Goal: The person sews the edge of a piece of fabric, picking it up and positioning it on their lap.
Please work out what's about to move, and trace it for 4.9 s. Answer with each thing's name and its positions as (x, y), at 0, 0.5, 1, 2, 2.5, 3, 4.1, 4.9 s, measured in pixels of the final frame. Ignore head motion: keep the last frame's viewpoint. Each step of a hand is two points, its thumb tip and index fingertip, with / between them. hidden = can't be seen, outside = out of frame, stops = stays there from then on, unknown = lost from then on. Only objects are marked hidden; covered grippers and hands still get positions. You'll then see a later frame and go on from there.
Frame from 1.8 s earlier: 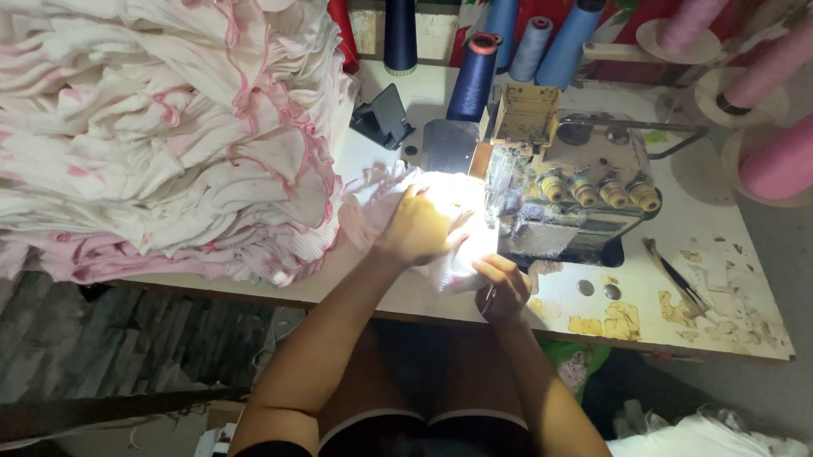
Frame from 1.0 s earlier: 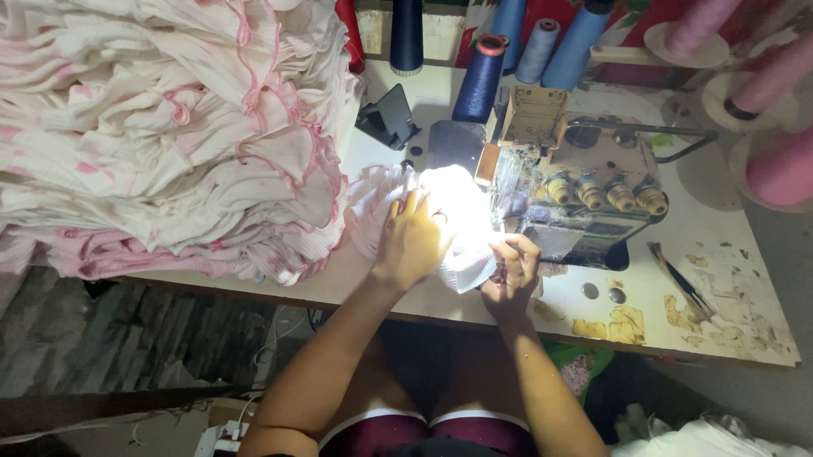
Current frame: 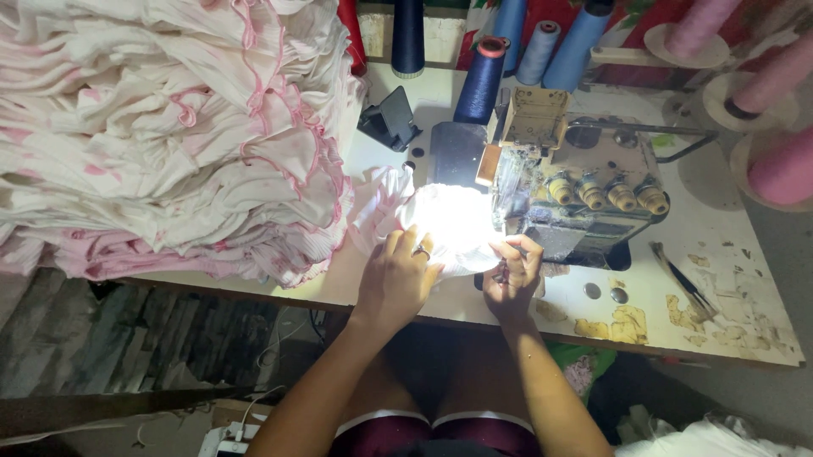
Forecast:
white ribbed garment with pink print: (429, 222) (429, 223) (430, 223) (433, 214) (431, 215) (422, 225) (416, 220) (405, 220)
metal thread snips: (502, 274) (504, 269) (505, 269) (504, 277) (506, 270) (515, 263) (513, 265) (507, 229)
left hand: (440, 267)/(426, 249) (430, 262)/(423, 258) (453, 263)/(449, 263) (389, 219)/(416, 190) (451, 262)/(438, 259) (486, 290)/(481, 292) (491, 257)/(494, 255) (472, 200)/(457, 188)
right hand: (495, 251)/(491, 245) (485, 252)/(493, 244) (487, 253)/(493, 249) (479, 259)/(493, 261) (481, 254)/(495, 246) (502, 262)/(520, 236) (495, 252)/(514, 244) (503, 241)/(527, 237)

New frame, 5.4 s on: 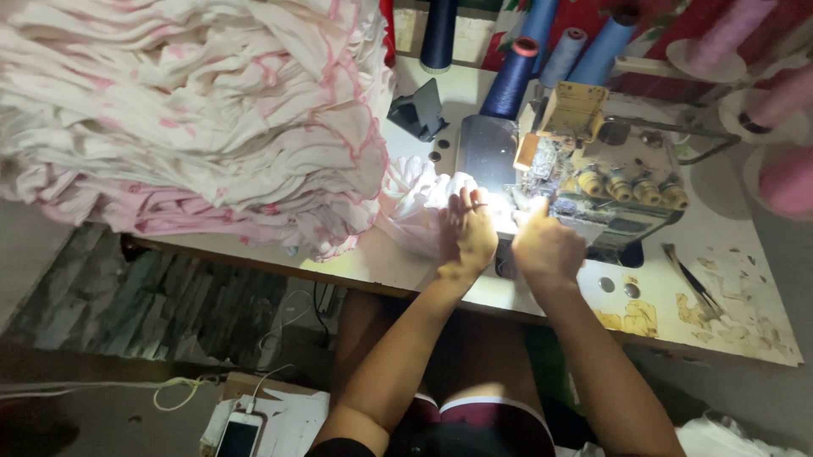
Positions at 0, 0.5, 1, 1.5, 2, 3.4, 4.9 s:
white ribbed garment with pink print: (426, 209) (462, 248) (481, 224) (446, 248) (367, 291) (349, 389) (352, 378)
metal thread snips: (523, 213) (571, 255) (584, 240) (558, 154) hidden (458, 431) (459, 400)
left hand: (483, 206)/(479, 195) (450, 218)/(452, 198) (406, 219)/(406, 218) (438, 177)/(443, 184) (306, 296)/(317, 273) outside (230, 321)/(216, 306)
right hand: (525, 223)/(541, 222) (549, 258)/(549, 251) (554, 247)/(566, 214) (496, 143)/(510, 121) (437, 377)/(462, 343) (468, 423)/(452, 428) (461, 405)/(454, 405)

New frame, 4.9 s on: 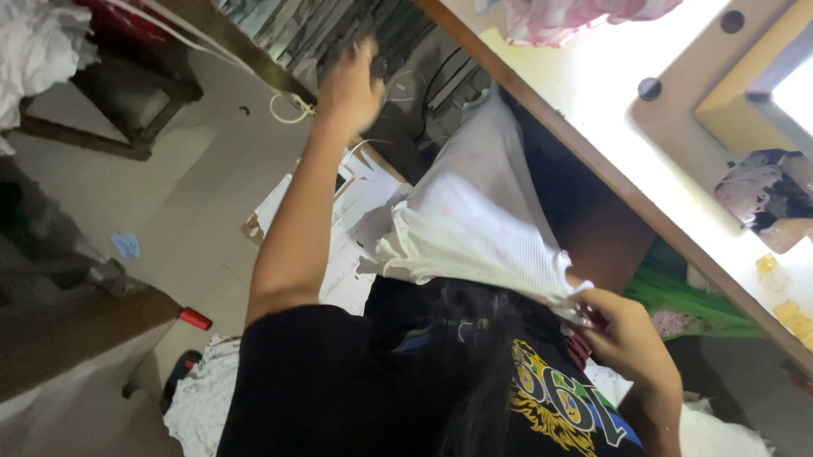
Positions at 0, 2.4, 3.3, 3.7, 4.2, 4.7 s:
white ribbed garment with pink print: (473, 222) (636, 124) (664, 245) (604, 222) (519, 191) (510, 140)
metal thread snips: (578, 317) outside (772, 177) (665, 193) (635, 214) (684, 138)
left hand: (376, 80)/(370, 51) outside (667, 154)/(659, 159) (658, 172)/(658, 158) outside/(442, 12) (401, 75)/(389, 13)
right hand: (576, 323)/(569, 319) outside (718, 182)/(700, 223) (648, 219)/(667, 172) (594, 239)/(633, 216) (670, 151)/(687, 143)

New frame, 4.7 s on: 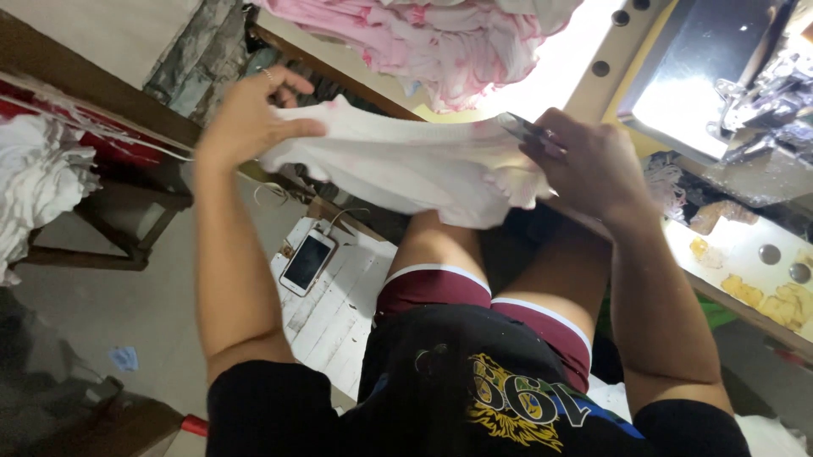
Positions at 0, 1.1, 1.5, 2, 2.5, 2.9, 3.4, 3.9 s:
white ribbed garment with pink print: (413, 163) (517, 231) (555, 148) (466, 246) (503, 279) (521, 277) (552, 259) (536, 253)
metal thread snips: (531, 136) (630, 238) (651, 122) (516, 339) (529, 345) (528, 345) (551, 284) (542, 249)
left hand: (324, 132)/(309, 95) (333, 242)/(332, 223) (319, 105)/(361, 67) (372, 339)/(372, 324) (521, 280)/(503, 268) (535, 262)/(524, 261) (575, 229)/(561, 228) (580, 231)/(564, 226)
right hand: (524, 146)/(536, 139) (623, 257)/(650, 286) (617, 120)/(659, 133) (536, 346)/(526, 336) (547, 352)/(535, 341) (547, 360)/(535, 341) (558, 286)/(548, 273) (539, 244)/(542, 249)

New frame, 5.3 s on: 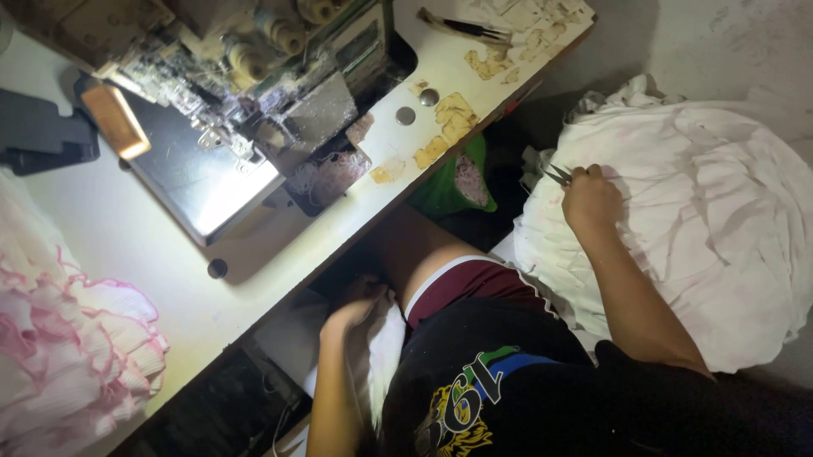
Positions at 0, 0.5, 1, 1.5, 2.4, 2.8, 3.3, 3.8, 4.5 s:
white ribbed garment with pink print: (661, 216) (669, 238) (680, 253) (672, 241) (495, 303) (416, 273) (357, 281) (384, 289) (310, 252)
metal thread snips: (560, 176) (581, 201) (558, 229) (734, 190) (502, 252) (465, 217) (443, 228) (433, 212) (366, 162)
left hand: (387, 284)/(377, 278) (437, 273)/(439, 263) (502, 272)/(511, 238) (495, 281)/(502, 261) (464, 333)/(474, 244) (342, 282)/(348, 280) (263, 300)/(273, 291) (393, 292)/(381, 285) (257, 177)/(182, 157)
right hand: (570, 189)/(578, 182) (562, 197)/(564, 201) (527, 215)/(529, 220) (737, 199)/(746, 200) (484, 261)/(464, 256) (435, 238)/(434, 246) (413, 269)/(414, 262) (406, 227)/(411, 249) (345, 176)/(350, 182)

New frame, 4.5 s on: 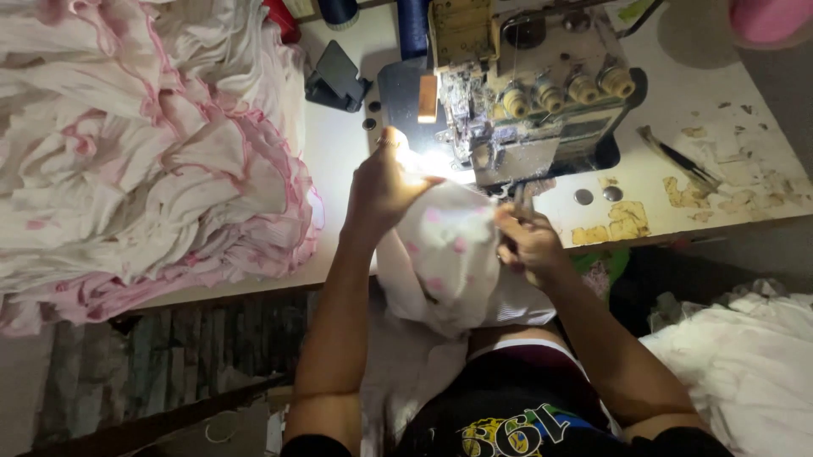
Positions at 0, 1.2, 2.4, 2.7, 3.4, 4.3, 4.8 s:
white ribbed garment with pink print: (445, 254) (430, 215) (390, 172) (398, 225) (409, 196) (389, 241) (417, 217)
metal thread snips: (522, 209) (484, 219) (480, 219) (481, 217) (489, 215) stops
left hand: (443, 181)/(404, 146) (405, 182)/(383, 154) (384, 209)/(337, 161) (392, 328)/(397, 280) (337, 169)/(326, 156) (266, 331)/(296, 331) (366, 219)/(370, 188)
right hand: (500, 212)/(502, 218) (469, 205)/(466, 200) (465, 204)/(458, 196) (464, 199)/(461, 195) (469, 208)/(465, 190) (468, 208)/(470, 195) (470, 201)/(465, 200)

